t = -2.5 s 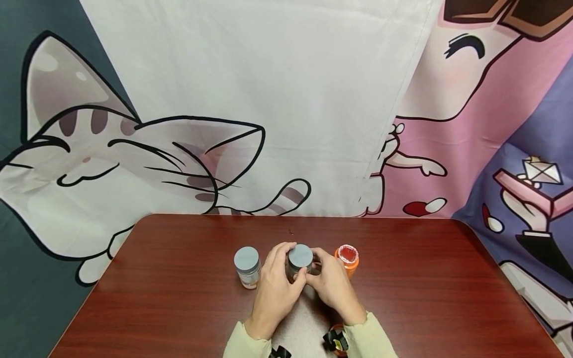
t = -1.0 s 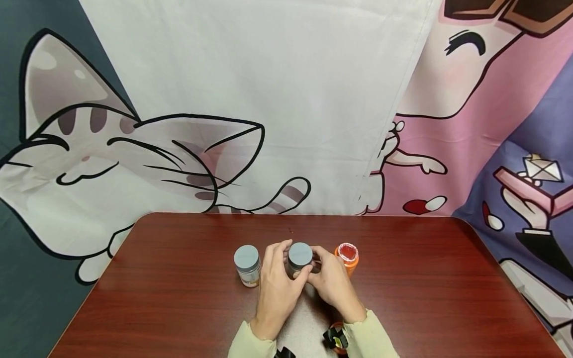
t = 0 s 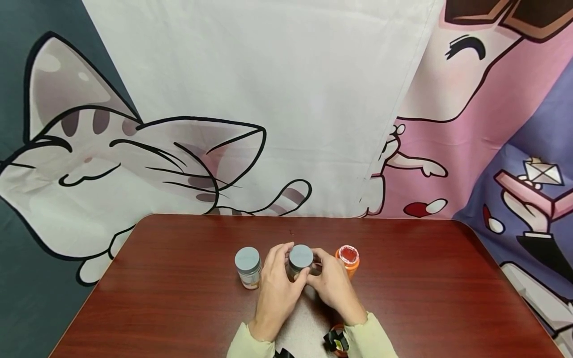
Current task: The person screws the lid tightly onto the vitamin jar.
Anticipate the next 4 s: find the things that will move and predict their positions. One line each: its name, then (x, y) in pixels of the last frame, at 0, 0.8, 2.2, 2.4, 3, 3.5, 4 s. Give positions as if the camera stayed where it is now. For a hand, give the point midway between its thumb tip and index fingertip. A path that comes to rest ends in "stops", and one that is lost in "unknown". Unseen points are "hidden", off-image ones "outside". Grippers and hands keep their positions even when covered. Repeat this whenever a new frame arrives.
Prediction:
right hand: (302, 266) (302, 266) (303, 265) (303, 265) (302, 266) (303, 264) (317, 259)

